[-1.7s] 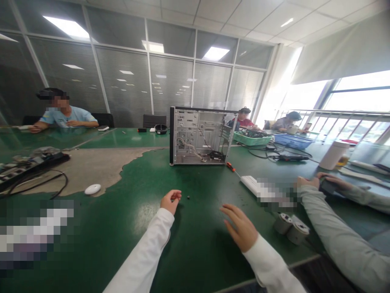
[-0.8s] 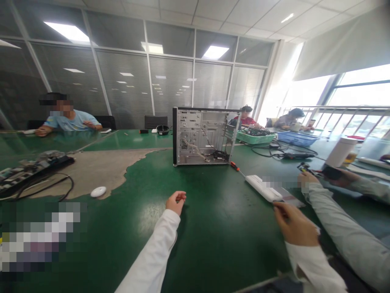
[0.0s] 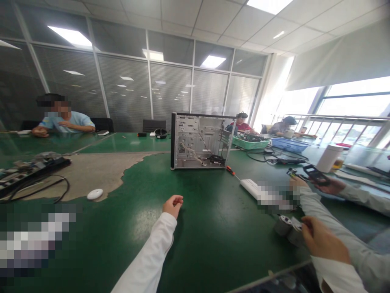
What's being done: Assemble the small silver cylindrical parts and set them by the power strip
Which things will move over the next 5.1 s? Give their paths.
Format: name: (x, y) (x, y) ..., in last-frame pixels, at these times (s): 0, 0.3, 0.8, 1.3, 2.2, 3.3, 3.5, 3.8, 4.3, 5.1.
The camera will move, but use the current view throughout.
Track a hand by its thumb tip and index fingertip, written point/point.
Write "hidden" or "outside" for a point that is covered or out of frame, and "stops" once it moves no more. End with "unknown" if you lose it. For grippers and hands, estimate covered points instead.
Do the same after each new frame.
silver metal cylinder: (283, 226) (283, 226) (283, 226) (247, 216) (192, 200) (185, 199) (185, 199) (184, 197) (182, 196) (179, 198)

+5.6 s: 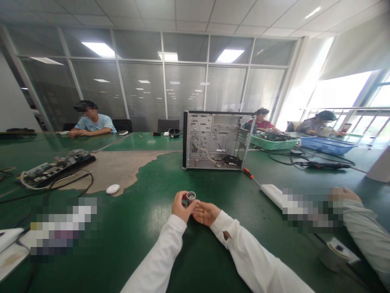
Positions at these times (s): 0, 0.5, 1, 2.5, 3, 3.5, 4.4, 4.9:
right hand: (197, 201)/(194, 206) (202, 196)/(192, 205) (202, 197)/(197, 198) (195, 214)/(196, 194) (196, 215)/(197, 193) (196, 215)/(196, 193) (198, 218)/(194, 197) (197, 214)/(194, 197)

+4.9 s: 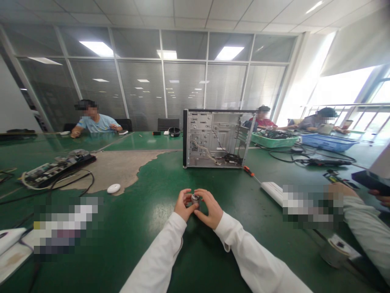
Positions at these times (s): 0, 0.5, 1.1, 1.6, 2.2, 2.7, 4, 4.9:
silver metal cylinder: (195, 199) (194, 199) (194, 200) (194, 200) (193, 200) (186, 195) (188, 201) (231, 228)
left hand: (197, 205)/(191, 192) (195, 205)/(191, 190) (196, 206)/(192, 192) (195, 205)/(193, 192) (193, 204)/(195, 192) (188, 201)/(184, 188) (183, 208)/(188, 195) (198, 214)/(198, 203)
right hand: (199, 213)/(194, 196) (200, 208)/(197, 193) (202, 206)/(196, 196) (200, 206)/(195, 199) (202, 201)/(199, 198) (203, 203)/(202, 202) (214, 204)/(206, 197) (235, 238)/(230, 220)

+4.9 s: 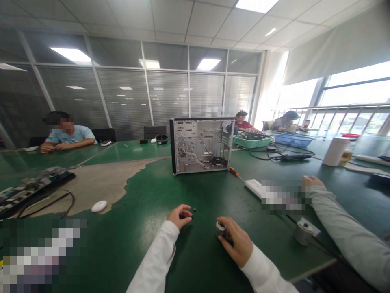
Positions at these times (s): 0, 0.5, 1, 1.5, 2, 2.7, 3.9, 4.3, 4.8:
silver metal cylinder: (221, 229) (333, 254) (307, 238) stops
silver metal cylinder: (303, 233) (303, 233) (303, 233) (303, 233) (303, 233) (303, 233) (298, 227) (289, 221) (197, 210)
left hand: (191, 220)/(190, 210) (190, 217)/(190, 209) (190, 217)/(190, 210) (188, 216)/(189, 209) (187, 215)/(188, 209) (187, 215)/(188, 209) (188, 215)/(188, 209) (187, 215)/(188, 210) (183, 217)/(186, 207)
right hand: (225, 237)/(219, 221) (322, 256)/(333, 238) (304, 239)/(320, 228) (201, 219)/(195, 208) (212, 215)/(209, 214) (308, 224)/(309, 220) (297, 220)/(301, 212) (285, 215)/(284, 209) (197, 214)/(192, 201)

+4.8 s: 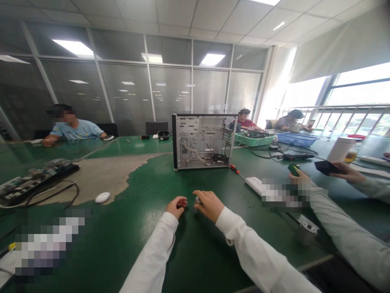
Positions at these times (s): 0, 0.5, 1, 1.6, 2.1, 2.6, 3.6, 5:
silver metal cylinder: (198, 202) (187, 200) (188, 198) (185, 196) (184, 196) (185, 196) (188, 195) (186, 199)
left hand: (183, 209)/(187, 200) (179, 209)/(183, 197) (188, 211)/(186, 199) (182, 202)/(179, 192) (183, 202)/(181, 189) (184, 201)/(183, 191) (186, 202)/(184, 196) (186, 207)/(185, 200)
right hand: (197, 206)/(193, 194) (187, 207)/(186, 189) (188, 201)/(189, 191) (192, 194)/(191, 193) (190, 197)/(186, 201) (190, 197)/(188, 198) (195, 194)/(195, 190) (188, 203)/(187, 195)

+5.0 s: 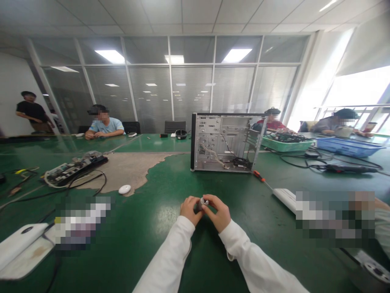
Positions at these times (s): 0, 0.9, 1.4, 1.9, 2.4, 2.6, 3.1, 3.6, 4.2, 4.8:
silver metal cylinder: (203, 203) (202, 203) (202, 204) (202, 202) (199, 201) (200, 203) (203, 204) (201, 204) (193, 200) (193, 199)
small dark metal insert: hidden hidden hidden hidden hidden hidden hidden (214, 194) (212, 205) (212, 205)
left hand: (203, 210)/(202, 203) (204, 207)/(202, 199) (201, 200)/(200, 200) (206, 210)/(203, 199) (201, 207)/(200, 197) (203, 209)/(202, 200) (207, 213)/(206, 203) (205, 210)/(204, 201) (197, 204)/(194, 196) (197, 204)/(194, 196)
right hand: (205, 208)/(205, 199) (206, 206)/(205, 193) (207, 202)/(206, 198) (207, 208)/(202, 199) (206, 213)/(203, 198) (208, 213)/(202, 200) (207, 205)/(204, 201) (216, 197)/(213, 195) (220, 208)/(215, 201) (222, 207)/(216, 201)

